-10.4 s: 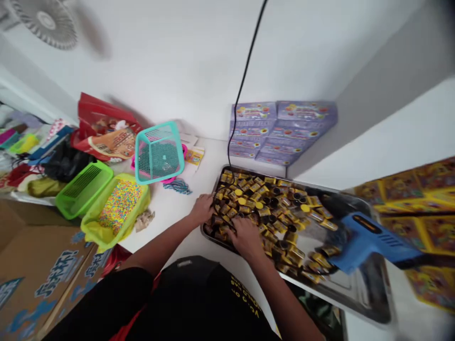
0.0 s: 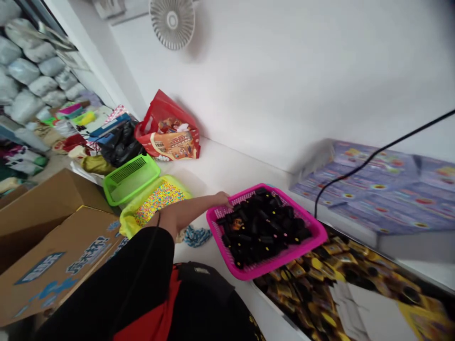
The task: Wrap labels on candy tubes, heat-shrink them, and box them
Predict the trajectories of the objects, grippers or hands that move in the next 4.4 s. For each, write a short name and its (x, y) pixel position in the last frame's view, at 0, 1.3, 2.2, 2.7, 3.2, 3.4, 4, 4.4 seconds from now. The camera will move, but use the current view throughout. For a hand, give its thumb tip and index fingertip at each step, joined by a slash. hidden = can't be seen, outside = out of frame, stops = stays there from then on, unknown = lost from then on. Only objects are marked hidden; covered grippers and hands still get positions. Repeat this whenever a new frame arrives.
pink basket of black tubes: (264, 229) (236, 159) stops
stack of flat yellow cartons: hidden hidden (227, 245) (214, 235) (211, 239) (211, 243) (203, 262) (202, 276)
blue and white patterned cloth: (197, 236) (197, 236) (185, 243) (188, 241) (185, 240) (186, 246) (176, 249) (180, 240)
left hand: (236, 205)/(232, 202) (223, 210)/(226, 221) (186, 256)/(188, 251) (186, 252)/(187, 245) (184, 252)/(184, 244) (186, 254)/(188, 246) (183, 248)/(182, 238) (178, 236)/(185, 232)

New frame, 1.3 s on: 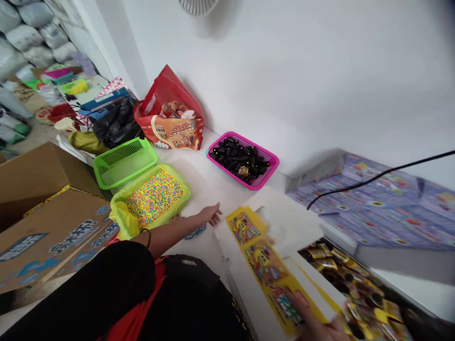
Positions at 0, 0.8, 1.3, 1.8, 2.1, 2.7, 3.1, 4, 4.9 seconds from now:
stack of flat yellow cartons: hidden (220, 241) (207, 229) (204, 233) (204, 238) (194, 257) (192, 270) hidden (204, 239)
blue and white patterned cloth: (194, 231) (179, 236) (179, 233) (177, 230) (179, 237) (167, 241) (172, 233) (183, 226) (179, 230)
left hand: (220, 207)/(221, 217) (178, 247)/(179, 242) (178, 242)/(179, 236) (175, 242)/(177, 235) (178, 245)/(180, 237) (175, 239)/(175, 229) (172, 228)/(178, 224) (185, 231)/(188, 221) (163, 298)/(166, 297)

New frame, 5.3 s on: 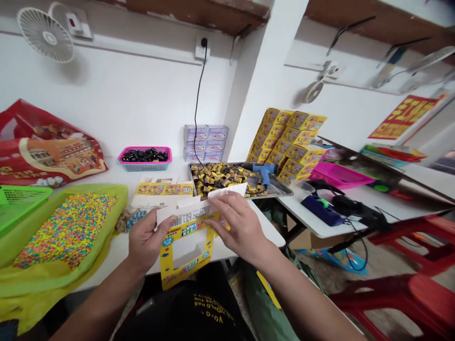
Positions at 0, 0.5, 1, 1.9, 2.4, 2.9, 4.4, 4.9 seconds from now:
yellow windowed candy box: (192, 239) (202, 262) (196, 264) (189, 242) (190, 245) (191, 249) (193, 237) (203, 240)
left hand: (172, 219)/(174, 212) (180, 235)/(183, 226) (189, 284)/(194, 255) (171, 248)/(162, 250) (172, 248)/(172, 227) (185, 273)/(178, 237) (176, 240)/(174, 246) (184, 254)/(183, 251)
right hand: (208, 219)/(205, 201) (200, 237)/(208, 232) (220, 268)/(208, 261) (210, 239)/(197, 238) (196, 243)/(193, 234) (201, 256)/(198, 262) (209, 237)/(211, 243) (220, 242)/(223, 249)

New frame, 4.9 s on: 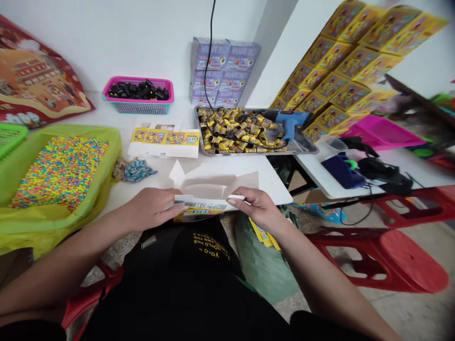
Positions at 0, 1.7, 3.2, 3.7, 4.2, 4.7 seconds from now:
yellow windowed candy box: (208, 196) (206, 198) (199, 206) (203, 226) (206, 194) (180, 151)
left hand: (185, 210)/(183, 205) (174, 205)/(168, 185) (191, 194)/(187, 184) (193, 197)/(190, 190) (173, 159)/(175, 148) (165, 142)/(161, 140)
right hand: (228, 199)/(230, 206) (222, 195)/(223, 181) (210, 201)/(206, 188) (230, 191)/(221, 197) (236, 232)/(240, 231) (232, 164)/(231, 156)

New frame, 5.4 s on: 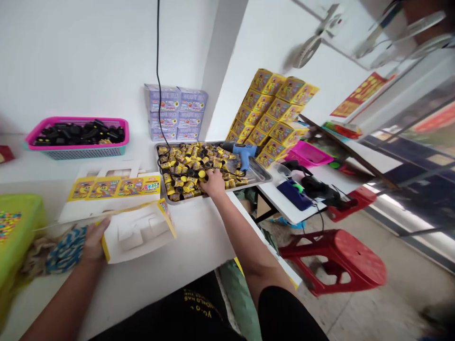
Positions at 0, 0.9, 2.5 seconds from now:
yellow windowed candy box: (139, 232) (145, 227) (150, 231)
handful of yellow-labeled candy tubes: (205, 176) (140, 232) hidden
left hand: (112, 216)/(114, 217) (124, 226)/(123, 217) (122, 234)/(123, 217)
right hand: (201, 182)/(205, 174) (126, 245)/(130, 237) unknown

